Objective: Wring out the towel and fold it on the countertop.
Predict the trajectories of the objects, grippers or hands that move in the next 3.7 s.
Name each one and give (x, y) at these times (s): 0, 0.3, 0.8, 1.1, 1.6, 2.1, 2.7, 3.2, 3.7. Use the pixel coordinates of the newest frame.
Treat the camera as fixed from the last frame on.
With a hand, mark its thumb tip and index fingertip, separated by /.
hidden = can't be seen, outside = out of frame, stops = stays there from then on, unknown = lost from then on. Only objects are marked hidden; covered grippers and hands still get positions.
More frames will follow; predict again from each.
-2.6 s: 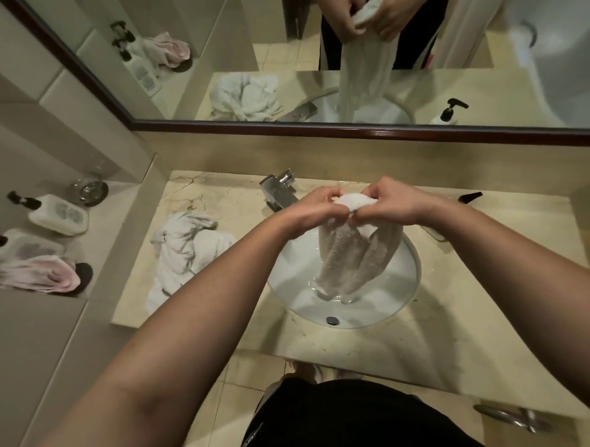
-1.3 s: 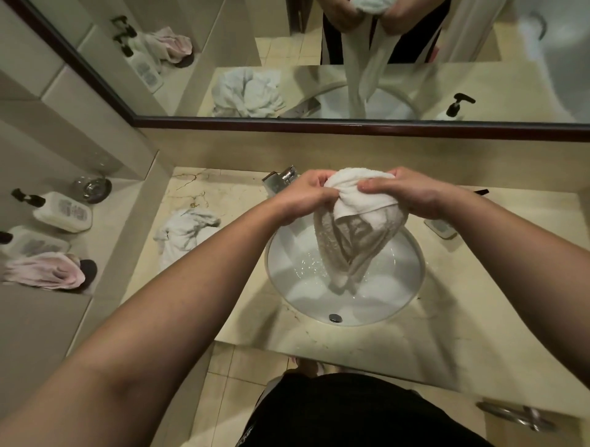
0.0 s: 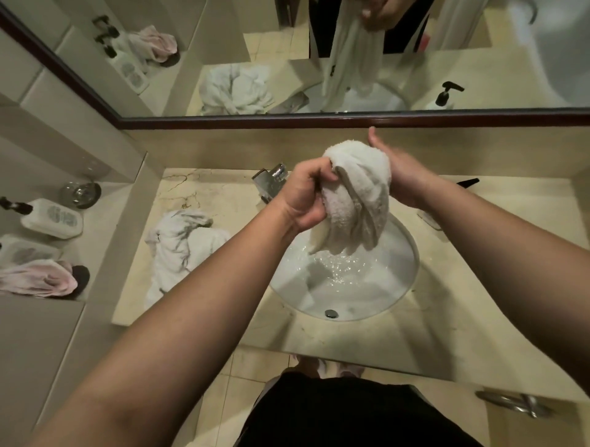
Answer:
white towel with dark embroidered logo: (355, 195) (351, 200) (343, 237) (339, 242) (352, 228) (328, 222) (340, 220) (334, 232) (332, 220)
left hand: (345, 184)/(366, 170) (351, 133)/(367, 147) (340, 179)/(333, 185) (337, 182)/(323, 186) (345, 160)/(357, 147) (333, 196)/(336, 191) (336, 174)/(344, 166) (339, 179)/(344, 172) (326, 201)/(334, 187)
right hand: (365, 127)/(349, 165) (332, 145)/(311, 176) (318, 223)/(318, 221) (317, 232)/(321, 221) (336, 208)/(326, 214) (318, 236)/(322, 230) (324, 220)/(323, 215) (317, 227)/(319, 227) (321, 223)/(334, 217)

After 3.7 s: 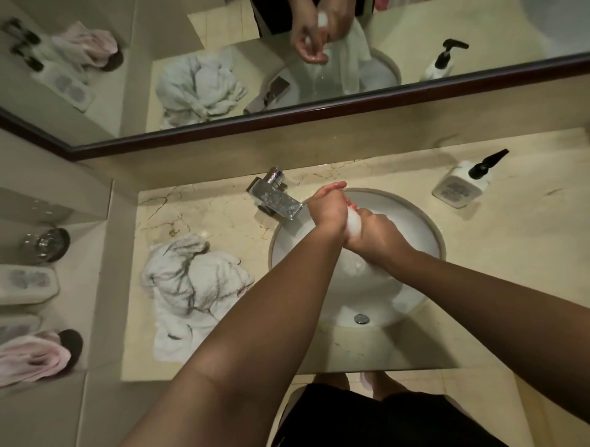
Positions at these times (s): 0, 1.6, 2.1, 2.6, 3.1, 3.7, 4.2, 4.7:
white towel with dark embroidered logo: (353, 227) (369, 220) (393, 210) (371, 208) (366, 221) (362, 207) (350, 240) (366, 216)
left hand: (341, 205)/(348, 188) (366, 179)/(384, 194) (414, 202)/(418, 199) (369, 175)/(356, 187) (366, 195)/(351, 205) (368, 161)/(369, 168) (350, 225)/(347, 224) (354, 196)/(369, 191)
right hand: (342, 233)/(353, 222) (353, 227)/(351, 225) (377, 136)/(381, 201) (369, 236)/(369, 236) (369, 251)/(363, 238) (367, 240)/(348, 248) (348, 264)/(352, 254) (366, 251)/(358, 248)

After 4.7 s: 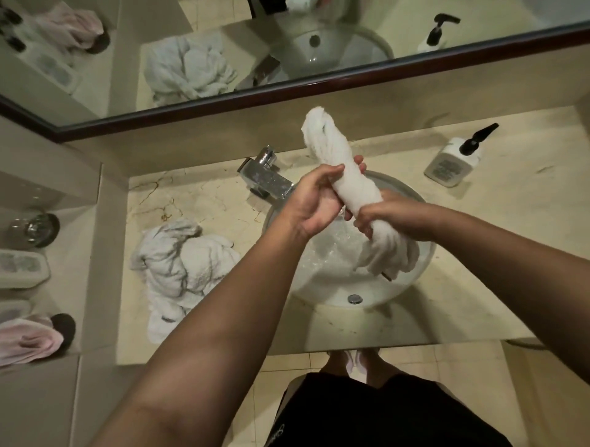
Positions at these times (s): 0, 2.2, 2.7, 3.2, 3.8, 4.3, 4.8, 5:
white towel with dark embroidered logo: (357, 189) hidden (333, 195) (324, 191) (319, 191) (330, 207) (332, 199) (333, 197)

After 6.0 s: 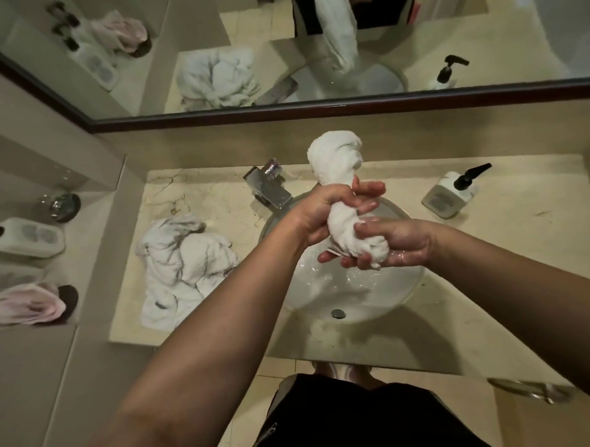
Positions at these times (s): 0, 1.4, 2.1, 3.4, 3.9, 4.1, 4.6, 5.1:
white towel with dark embroidered logo: (339, 189) (331, 171) (317, 176) (361, 190) (400, 202) (412, 205) (441, 211) (568, 324)
left hand: (365, 202)/(382, 193) (318, 148)/(400, 135) (346, 188)/(350, 178) (357, 194)/(361, 195) (371, 195)/(361, 190) (392, 160)/(393, 182) (420, 156)/(429, 164) outside
right hand: (347, 237)/(324, 242) (319, 204)/(315, 203) (328, 242)/(331, 238) (407, 173)/(365, 196) (422, 179)/(383, 178) (402, 195)/(395, 178) (512, 177)/(461, 178) outside

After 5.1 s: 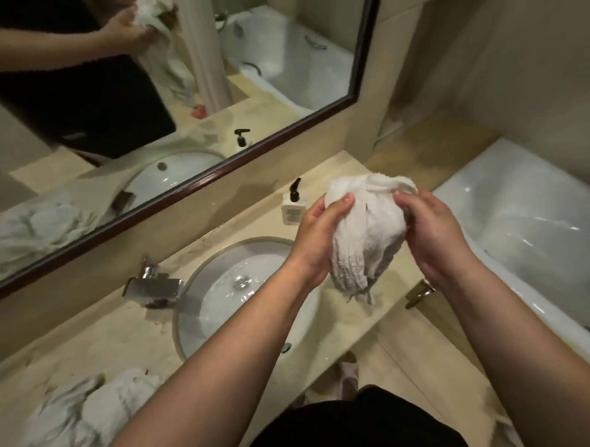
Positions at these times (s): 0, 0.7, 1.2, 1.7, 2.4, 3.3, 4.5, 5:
white towel with dark embroidered logo: (367, 230) (535, 285) outside outside outside outside outside outside
left hand: (352, 201)/(357, 198) (561, 237)/(555, 241) outside (544, 218)/(548, 235) (560, 184)/(541, 190) outside (518, 177)/(516, 162) (495, 159)/(521, 159)
right hand: (395, 193)/(386, 191) outside outside outside outside outside outside outside

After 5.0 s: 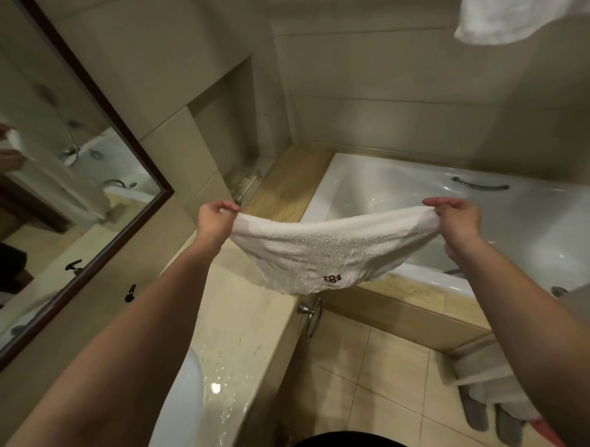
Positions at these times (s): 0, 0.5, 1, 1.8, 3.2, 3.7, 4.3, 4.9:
white towel with dark embroidered logo: (330, 249) (328, 243) (339, 225) (356, 250) (265, 224) (204, 227) (222, 255) (246, 282)
left hand: (230, 216)/(239, 211) (239, 211)/(238, 207) (241, 182)/(240, 189) (381, 199)/(362, 194) (194, 205)/(196, 205) (145, 198)/(148, 200) (184, 276)/(186, 277) (217, 320)/(219, 323)
right hand: (441, 210)/(424, 202) (428, 206)/(422, 203) (433, 182)/(430, 191) (365, 199)/(360, 197) (293, 191)/(288, 189) (229, 180)/(229, 179) (259, 245)/(254, 246) (280, 274)/(282, 278)

